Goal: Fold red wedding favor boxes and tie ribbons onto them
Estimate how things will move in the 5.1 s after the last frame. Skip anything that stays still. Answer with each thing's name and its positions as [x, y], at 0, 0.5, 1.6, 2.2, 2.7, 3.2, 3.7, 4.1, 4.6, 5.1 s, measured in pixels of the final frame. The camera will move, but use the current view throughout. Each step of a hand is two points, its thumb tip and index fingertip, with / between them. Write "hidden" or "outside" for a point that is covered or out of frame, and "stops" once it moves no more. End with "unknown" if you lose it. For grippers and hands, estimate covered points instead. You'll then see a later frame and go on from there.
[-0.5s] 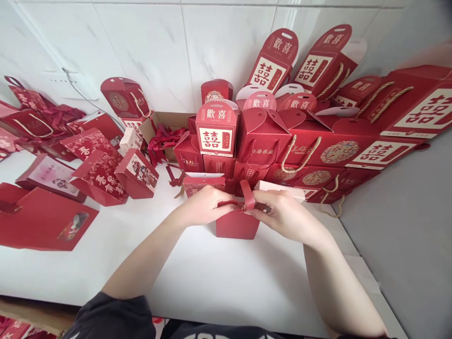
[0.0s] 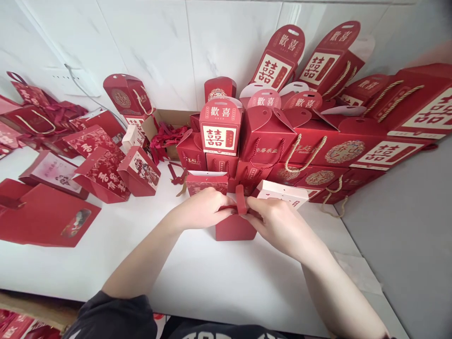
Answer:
plain red favor box with oval window: [235, 224] [235, 226] [238, 224] [235, 237] [235, 236] [233, 239] [230, 242] [229, 241] [243, 227] [235, 226]
red ribbon strap: [241, 199] [236, 200] [239, 192] [232, 211] [232, 212] [229, 216] [228, 215] [227, 211] [245, 194] [236, 191]
left hand: [233, 209]/[237, 219] [233, 210]/[227, 221] [240, 207]/[232, 213] [231, 228]/[234, 220] [231, 225]/[233, 219] [231, 224]/[232, 218] [229, 223]/[229, 218] [231, 221]/[230, 214] [239, 195]/[232, 216] [236, 203]/[231, 212]
right hand: [251, 212]/[250, 219] [253, 211]/[246, 215] [254, 198]/[247, 196] [242, 212]/[238, 220] [243, 214]/[237, 221] [239, 224]/[236, 223] [240, 225]/[237, 226] [240, 221]/[237, 224] [254, 207]/[248, 209] [246, 202]/[246, 203]

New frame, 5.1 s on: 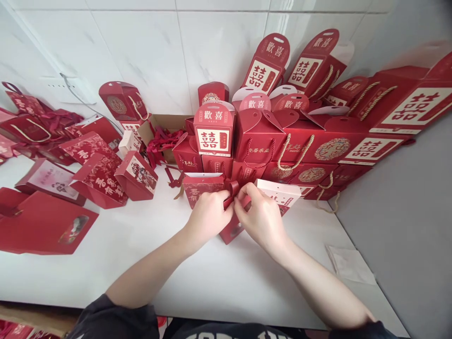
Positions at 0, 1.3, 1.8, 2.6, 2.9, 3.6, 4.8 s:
red ribbon strap: [232, 191] [238, 193] [239, 195] [239, 197] [240, 197] [241, 200] [241, 201]
right hand: [242, 201]/[241, 202] [239, 200]/[249, 205] [243, 205]/[244, 206] [243, 206]/[245, 207] [243, 206]/[245, 207] [238, 209]/[246, 208] [240, 211]/[245, 209]

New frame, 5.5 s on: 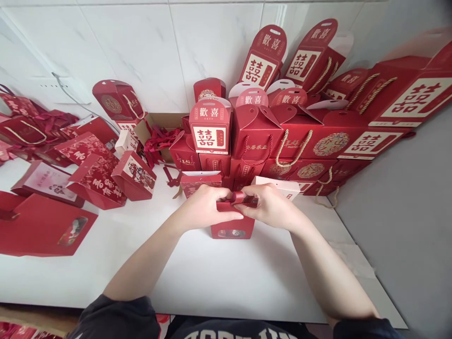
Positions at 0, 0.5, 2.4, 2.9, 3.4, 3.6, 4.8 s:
plain red favor box with oval window: [232, 222] [232, 222] [233, 222] [156, 239] [53, 234] [53, 231] [53, 220]
red ribbon strap: [238, 197] [237, 198] [235, 200] [155, 196] [9, 208] [15, 208] hidden
left hand: [236, 213]/[233, 208] [228, 204]/[224, 212] unknown
right hand: [241, 206]/[244, 207] [244, 203]/[239, 207] [254, 204]/[237, 207] [261, 204]/[252, 205] [254, 205]/[249, 208] [252, 205]/[248, 208] unknown

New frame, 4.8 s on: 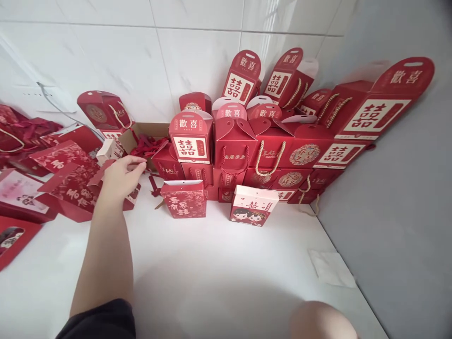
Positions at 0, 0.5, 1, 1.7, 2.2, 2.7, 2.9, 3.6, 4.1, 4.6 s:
gold ribbon strap: [160, 204] [156, 207] [129, 165] [207, 218] [219, 238] [221, 212] [218, 209] [220, 219] [203, 229] [232, 255]
left hand: [147, 166]/[145, 164] [174, 190]/[163, 204] [144, 189]/[144, 186] [193, 235]/[182, 243] [212, 273]/[207, 284] [218, 214]/[220, 218] [218, 211]/[229, 208] [216, 219]/[218, 229] [224, 219]/[227, 228] [251, 207]/[251, 180]

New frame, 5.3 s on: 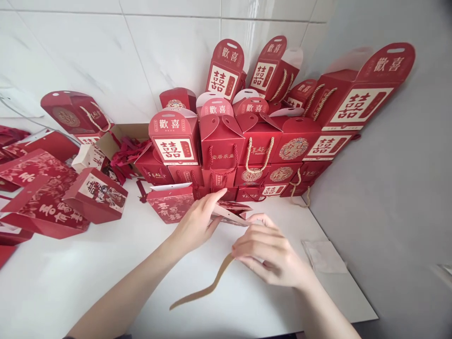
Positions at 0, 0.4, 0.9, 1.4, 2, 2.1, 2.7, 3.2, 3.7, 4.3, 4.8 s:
gold ribbon strap: [208, 288] [211, 269] [212, 230] [225, 223] [225, 225] [225, 224] [229, 195] [235, 204] [231, 215] stops
favor box with cartoon couple: [232, 213] [235, 211] [233, 221] [233, 226] [236, 226] [236, 226] [238, 228] [237, 230] [237, 237] stops
left hand: [218, 216]/[226, 191] [220, 218]/[218, 193] [228, 213]/[232, 205] [228, 213]/[231, 214] [228, 217]/[232, 218] [230, 219]/[233, 219] [238, 218]/[241, 216] [242, 223]/[239, 219] [237, 234]/[230, 227] stops
right hand: [241, 254]/[237, 258] [240, 246]/[233, 252] [245, 220]/[242, 220] [239, 221]/[239, 219] [245, 218]/[248, 213] [243, 217]/[246, 213] [244, 215]/[247, 213] [254, 212]/[237, 203] [241, 207]/[235, 210] [240, 215]/[236, 220] [242, 215]/[238, 222]

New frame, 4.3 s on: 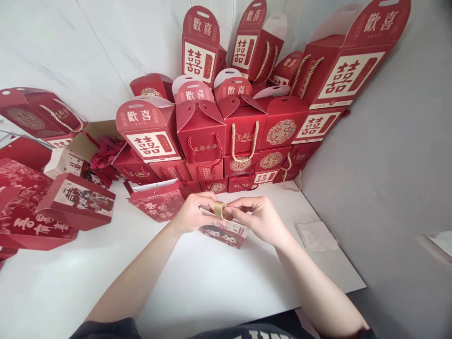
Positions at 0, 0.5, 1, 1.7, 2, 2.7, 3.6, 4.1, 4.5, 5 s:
right hand: [227, 209]/[224, 214] [229, 210]/[226, 217] [226, 211]/[225, 219] [230, 218]/[229, 219] [227, 218]/[230, 216] [230, 218]/[230, 221] [229, 214]/[231, 218] stops

